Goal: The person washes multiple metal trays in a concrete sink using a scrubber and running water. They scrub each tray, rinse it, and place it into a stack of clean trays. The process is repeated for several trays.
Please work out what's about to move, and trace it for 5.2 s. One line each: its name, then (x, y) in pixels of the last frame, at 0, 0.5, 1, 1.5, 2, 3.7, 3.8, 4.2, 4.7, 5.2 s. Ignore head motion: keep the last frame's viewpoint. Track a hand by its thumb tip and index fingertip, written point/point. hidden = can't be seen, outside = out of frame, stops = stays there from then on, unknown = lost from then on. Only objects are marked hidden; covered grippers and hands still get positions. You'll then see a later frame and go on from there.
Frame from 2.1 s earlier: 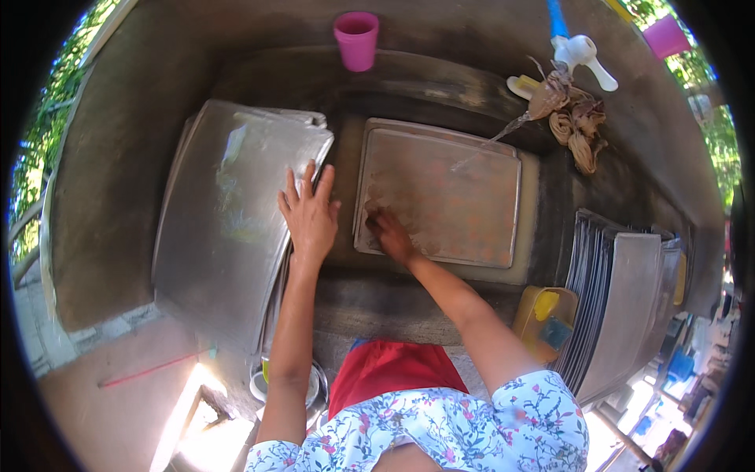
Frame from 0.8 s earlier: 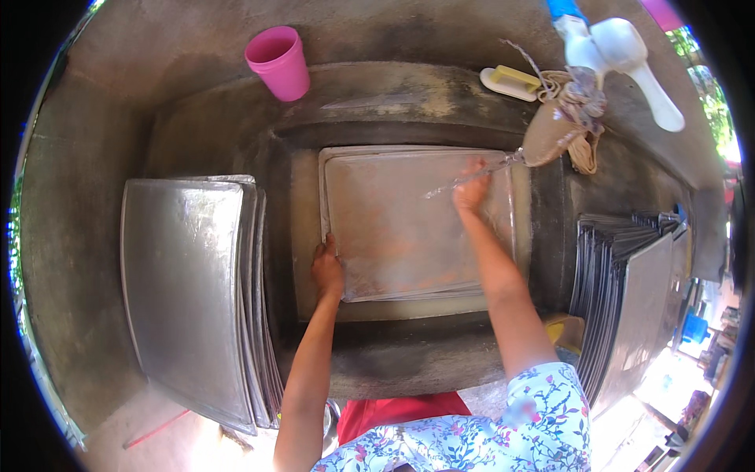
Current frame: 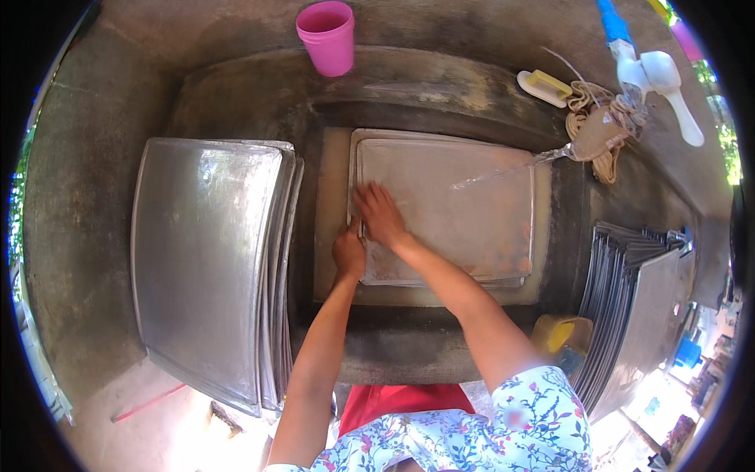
rectangular metal tray: (446, 210) (444, 209) (444, 213) (444, 217) (439, 215) (441, 209) (441, 208) (456, 208) (460, 218) (243, 277)
small grey-green scrubber: (368, 203) (399, 243) (408, 245) (444, 238) (530, 226) (512, 269) (507, 264) (411, 225) (490, 287) (378, 264)
left hand: (359, 239)/(355, 214) (359, 235)/(355, 212) (353, 226)/(356, 208) (361, 232)/(355, 204) (356, 225)/(351, 200) (350, 231)/(346, 208) (349, 230)/(346, 210) (370, 221)/(368, 222) (400, 236)/(392, 241) (208, 361)/(206, 361)
right hand: (371, 210)/(366, 192) (407, 245)/(398, 230) (401, 253)/(394, 246) (418, 244)/(420, 241) (515, 215)/(520, 212) (515, 260)/(515, 256) (511, 259)/(512, 257) (407, 229)/(407, 221) (500, 271)/(499, 271) (370, 234)/(369, 214)

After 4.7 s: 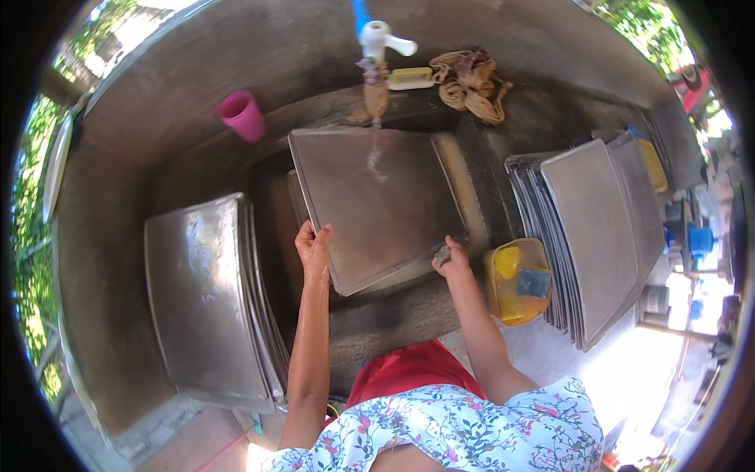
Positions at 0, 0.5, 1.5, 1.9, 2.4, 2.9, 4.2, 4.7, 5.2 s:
rectangular metal tray: (375, 203) (232, 290) (200, 292) stops
small grey-green scrubber: (442, 254) (324, 256) (370, 181) (437, 159) (376, 163) (372, 167) (323, 256) (341, 248) (385, 170)
left hand: (328, 227)/(324, 233) (225, 375)/(224, 378) (310, 254)/(307, 251) (309, 256)/(303, 245) (311, 257)/(304, 245) (313, 255)/(308, 246) (310, 242)/(308, 241) (311, 244)/(305, 236) (307, 245)/(301, 234)
right hand: (444, 237)/(445, 238) (308, 235)/(306, 223) (368, 184)/(374, 174) (414, 170)/(419, 157) (371, 161)/(374, 155) (363, 176)/(357, 163) (327, 258)/(319, 254) (346, 249)/(343, 242) (379, 174)/(378, 162)

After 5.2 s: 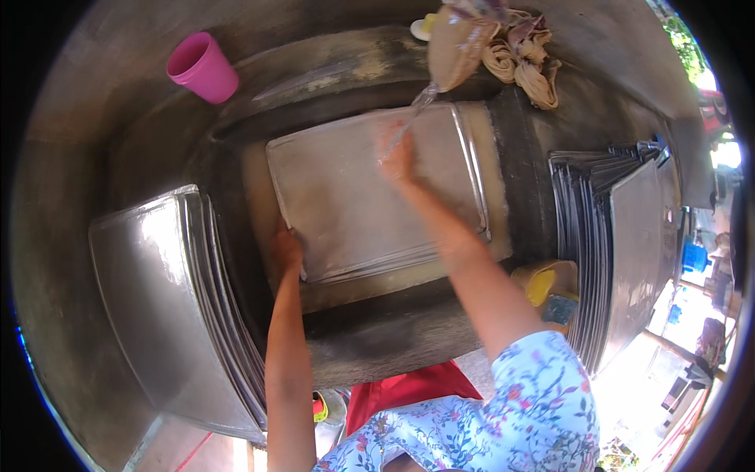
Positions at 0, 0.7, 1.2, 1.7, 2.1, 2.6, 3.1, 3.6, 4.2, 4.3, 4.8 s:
rectangular metal tray: (374, 188) (374, 185) (370, 188) (369, 190) (371, 183) (378, 180) (300, 237) (184, 329) (164, 322) stops
rectangular metal tray: hidden hidden hidden hidden hidden hidden (444, 189) (444, 189) (388, 192) (389, 191) (396, 187)
small grey-green scrubber: (394, 142) (413, 232) (473, 198) (455, 198) (327, 222) (423, 224) (446, 271) (258, 272) (404, 229) (460, 198) (396, 223)
left hand: (290, 230)/(283, 216) (290, 225)/(283, 221) (292, 228)/(285, 222) (291, 230)/(284, 223) (287, 230)/(279, 224) (279, 206)/(271, 210) (226, 311)/(223, 315) (209, 410)/(190, 403) (308, 241)/(300, 224) (312, 242)/(304, 228) (321, 245)/(311, 229)
right hand: (386, 146)/(387, 131) (418, 232)/(422, 230) (455, 186)/(457, 185) (435, 197)/(437, 181) (332, 226)/(325, 208) (416, 220)/(434, 211) (458, 253)/(454, 245) (231, 258)/(232, 245) (404, 242)/(393, 229) (446, 204)/(450, 187) (389, 233)/(384, 216)

